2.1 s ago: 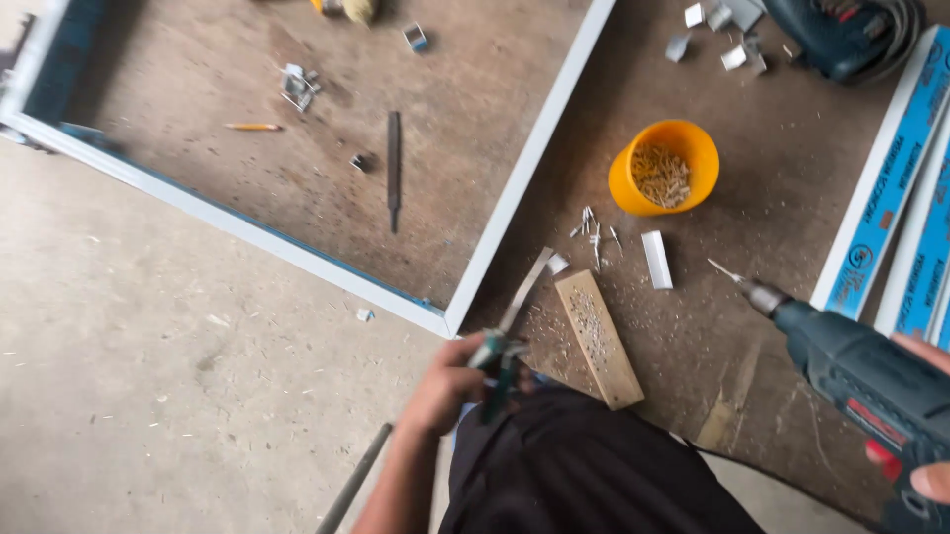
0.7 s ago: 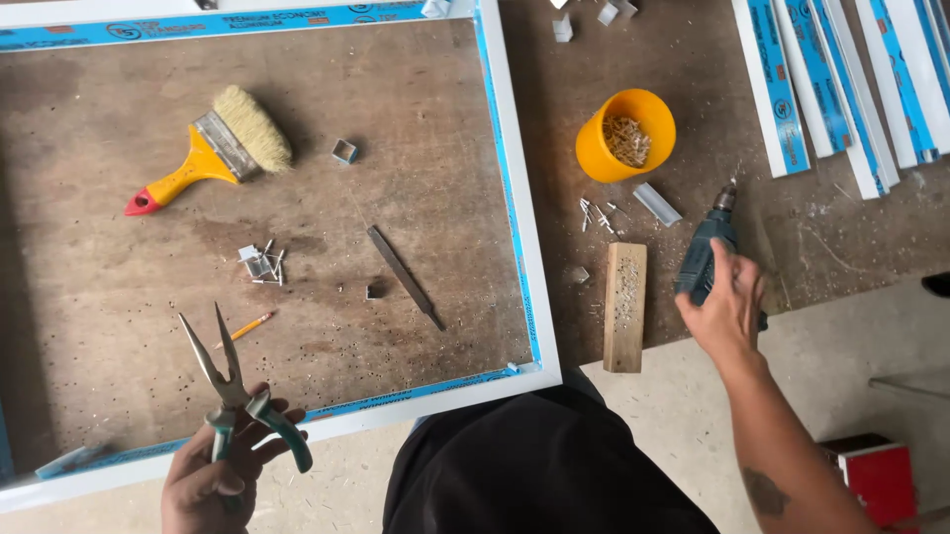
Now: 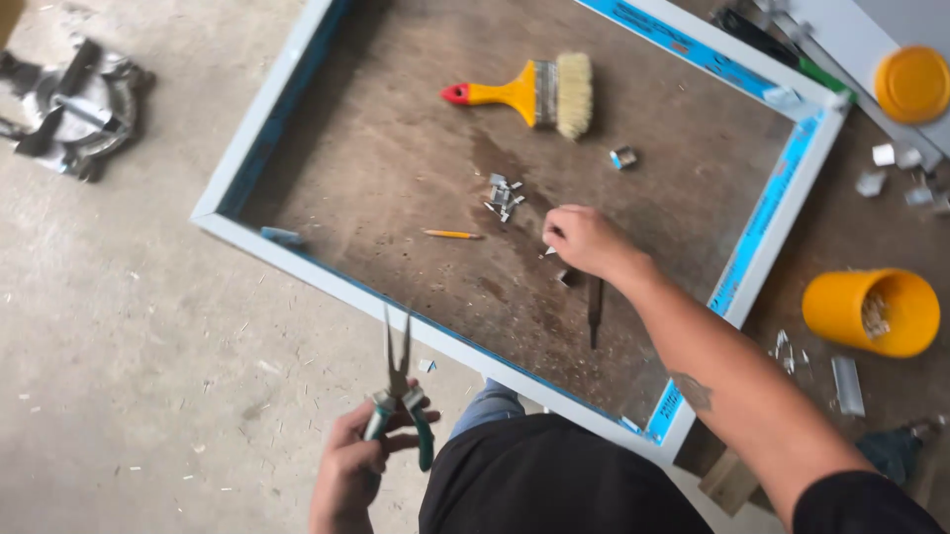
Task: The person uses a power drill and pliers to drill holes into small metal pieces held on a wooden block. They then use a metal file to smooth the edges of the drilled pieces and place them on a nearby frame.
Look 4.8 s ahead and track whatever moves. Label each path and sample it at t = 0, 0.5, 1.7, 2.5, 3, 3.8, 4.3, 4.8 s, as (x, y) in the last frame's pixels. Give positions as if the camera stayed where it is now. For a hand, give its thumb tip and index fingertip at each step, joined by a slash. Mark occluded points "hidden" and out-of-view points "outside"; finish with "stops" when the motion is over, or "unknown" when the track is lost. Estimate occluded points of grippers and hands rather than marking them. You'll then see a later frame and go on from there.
dark teal power drill: (891, 449) (891, 449) (891, 449) (891, 449) (891, 449) (891, 449) (885, 471) (940, 497)
long-nose pliers with teal handles: (398, 393) (397, 428) (554, 386) (648, 401) (741, 453) (780, 523) (776, 497) (757, 494)
wooden block: (730, 478) (730, 478) (730, 478) (730, 415) (778, 404) (748, 417) (759, 420) (759, 420)
small aluminum angle bracket: (551, 246) (520, 230) stops
small aluminum angle bracket: (499, 182) (489, 181) (613, 300) (711, 350) (784, 385) (796, 446) (786, 432) (766, 432)
left hand: (380, 469)/(415, 389) (377, 507)/(421, 421) (510, 455)/(558, 417) (602, 448)/(635, 440) (720, 523)/(742, 482) outside outside/(777, 528) outside/(775, 523)
right hand: (551, 234)/(552, 238) (498, 184)/(495, 195) (626, 293)/(616, 291) (722, 449)/(785, 423) (839, 435)/(821, 383) (808, 451)/(795, 403) (811, 494)/(906, 459) outside

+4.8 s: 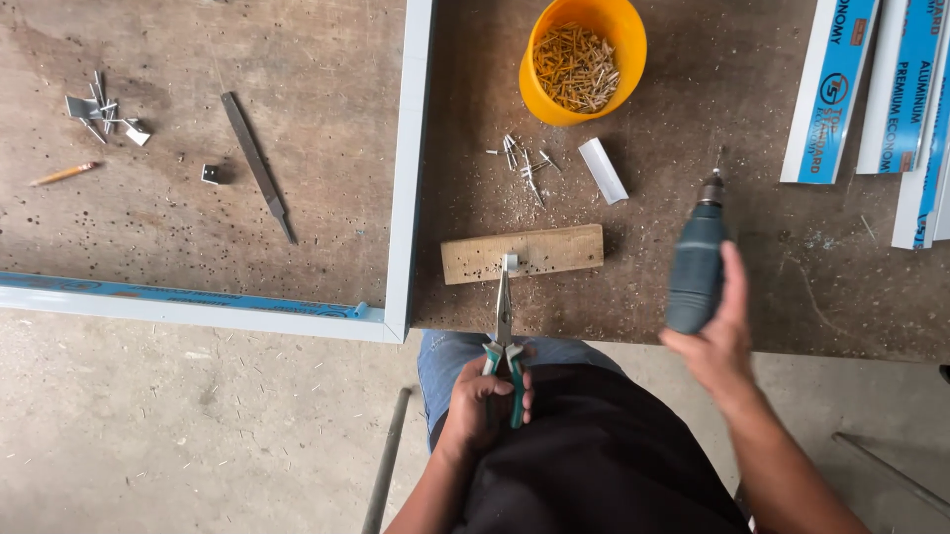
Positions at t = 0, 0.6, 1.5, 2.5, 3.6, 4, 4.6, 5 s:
dark teal power drill: (698, 267) (684, 361) (601, 362) (563, 331) (582, 316) (578, 319) (563, 328) (553, 312)
right hand: (664, 334)/(728, 245) (699, 458)/(684, 319) (626, 437)/(597, 322) (561, 436)/(554, 274) (610, 381)/(557, 263) (606, 378)/(553, 265) (559, 421)/(536, 274) (603, 374)/(526, 259)

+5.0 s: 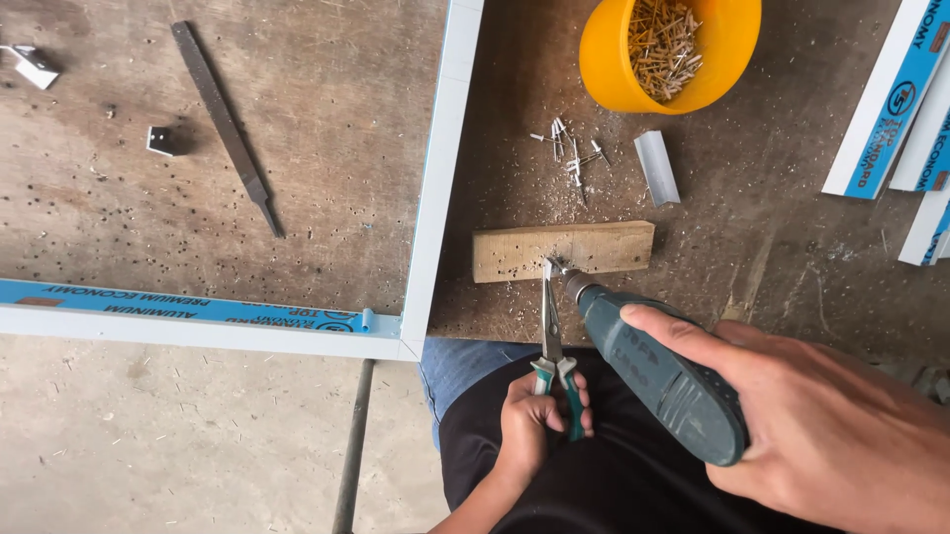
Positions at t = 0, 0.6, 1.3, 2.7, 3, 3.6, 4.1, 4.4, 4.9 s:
dark teal power drill: (658, 368) (829, 366) (733, 400) (679, 398) (656, 402) (660, 395) (656, 375) (636, 387) (650, 363)
right hand: (730, 455)/(622, 299) (766, 332)/(724, 271) (761, 503)/(733, 349) (685, 486)/(664, 339) (691, 487)/(620, 327) (699, 487)/(630, 325) (705, 462)/(624, 325) (626, 509)/(603, 333) (717, 460)/(624, 317)

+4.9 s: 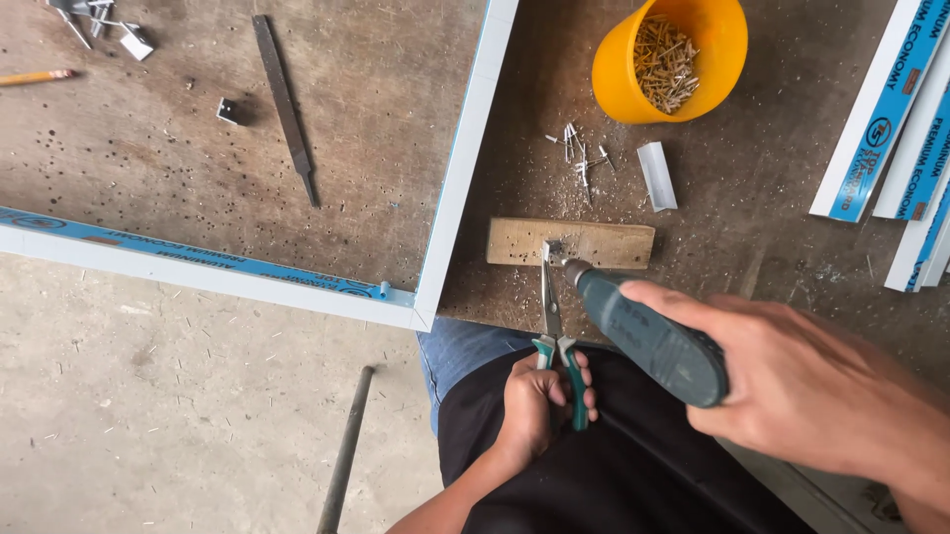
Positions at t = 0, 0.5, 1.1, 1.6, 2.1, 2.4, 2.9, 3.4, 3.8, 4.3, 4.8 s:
dark teal power drill: (646, 334) (878, 341) (759, 288) hidden hidden hidden (722, 297) stops
long-nose pliers with teal handles: (554, 326) (472, 325) (184, 185) outside outside outside outside outside (0, 50) (177, 0) outside
small aluminum angle bracket: (554, 251) (481, 190) (135, 118) stops
small aluminum angle bracket: (229, 111) (229, 111) (229, 111) (229, 111) (229, 111) (229, 111) (230, 112) (157, 102) (167, 131) (441, 208) (471, 228)
left hand: (559, 399)/(584, 367) (482, 419)/(507, 356) (180, 276)/(234, 214) outside outside outside outside outside outside (141, 34)/(144, 2) (398, 210)/(423, 145)
right hand: (702, 410)/(623, 283) (833, 396)/(921, 316) (714, 320)/(797, 286) (598, 225)/(625, 195) (59, 3)/outside outside (237, 107)/(235, 85) (166, 95)/(162, 70) (190, 133)/(164, 113) (446, 210)/(462, 182) (487, 236)/(493, 208)

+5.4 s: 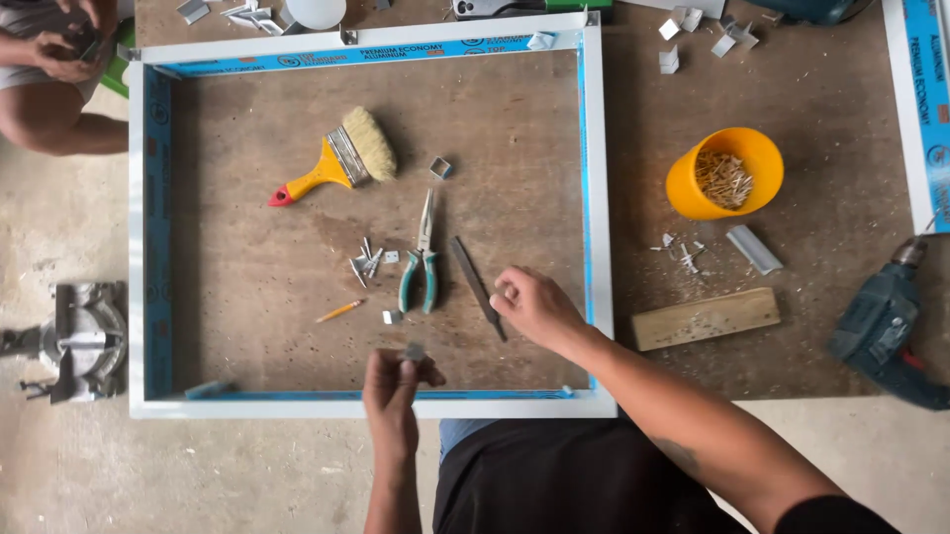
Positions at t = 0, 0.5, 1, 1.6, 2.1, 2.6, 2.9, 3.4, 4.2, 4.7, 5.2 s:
flat metal file: (477, 286) (487, 272) (352, 345) (342, 341) (355, 274) (288, 300) (322, 305) (293, 303) (378, 292) (389, 307) (354, 280)
small aluminum angle bracket: (392, 316) (392, 316) (392, 316) (392, 316) (392, 316) (392, 316) (392, 316) (392, 316) (392, 316) (362, 314) (299, 311)
small aluminum angle bracket: (414, 353) (309, 328) (329, 350) (326, 318) (311, 327) (285, 309) (256, 306) (301, 317) (426, 341) stops
left hand: (412, 360)/(415, 366) (285, 329)/(290, 333) (291, 357)/(303, 379) (300, 328)/(312, 355) (276, 329)/(293, 357) (269, 322)/(268, 352) (223, 321)/(237, 345) (284, 324)/(292, 348) (408, 364)/(418, 347) (314, 348)/(322, 330) (248, 330)/(274, 348)
right hand: (491, 303)/(498, 293) (495, 298)/(499, 296) (378, 407)/(359, 355) (387, 400)/(351, 361) (380, 348)/(342, 306) (344, 372)/(292, 340) (370, 359)/(325, 330) (337, 361)/(293, 330) (388, 316)/(392, 303) (356, 314)/(366, 310) (351, 325)/(348, 289)

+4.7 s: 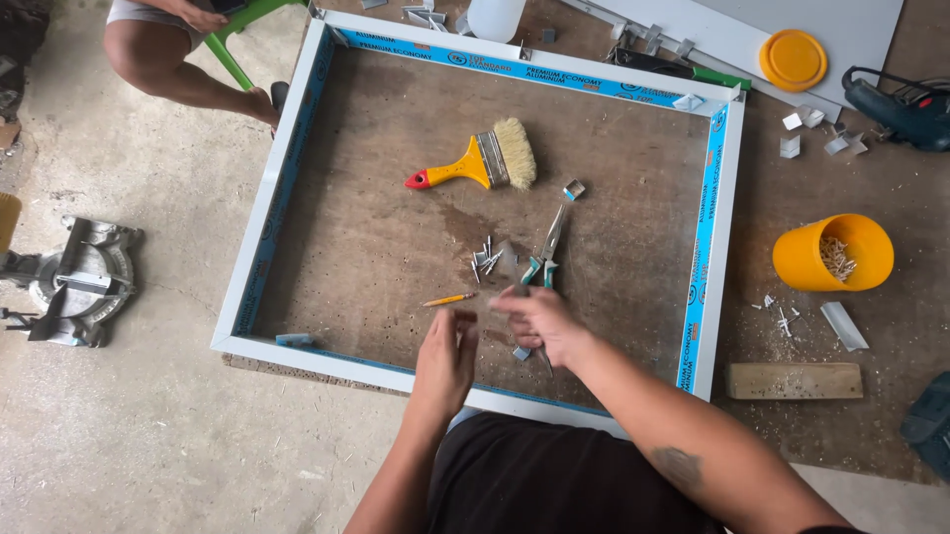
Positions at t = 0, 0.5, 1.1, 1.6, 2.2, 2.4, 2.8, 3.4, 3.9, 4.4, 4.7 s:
flat metal file: (527, 304) (620, 260) (608, 280) (595, 246) (615, 285) (582, 264) (535, 290) (457, 233) (508, 247) (578, 246) (640, 266)
small aluminum angle bracket: (509, 258) (509, 258) (509, 258) (509, 258) (509, 258) (509, 258) (509, 258) (506, 261) (503, 263) (538, 251) (607, 264)
small aluminum angle bracket: (515, 305) (554, 277) (601, 269) (588, 263) (571, 254) (566, 256) (490, 266) (452, 274) (475, 322) (493, 333) (507, 343)
left hand: (472, 325)/(475, 311) (544, 281)/(540, 306) (582, 262)/(583, 289) (572, 270)/(573, 298) (551, 248)/(550, 280) (551, 262)/(551, 293) (470, 271)/(479, 291) (448, 280)/(453, 292) (471, 339)/(475, 338) (499, 297)/(500, 296) (537, 298)/(546, 272)
right hand: (496, 303)/(504, 303) (634, 298)/(599, 268) (623, 334)/(631, 289) (610, 322)/(615, 277) (629, 338)/(635, 299) (607, 320)/(608, 281) (561, 328)/(536, 310) (488, 276)/(472, 234) (512, 274)/(519, 264) (548, 263)/(549, 255) (606, 280)/(610, 300)

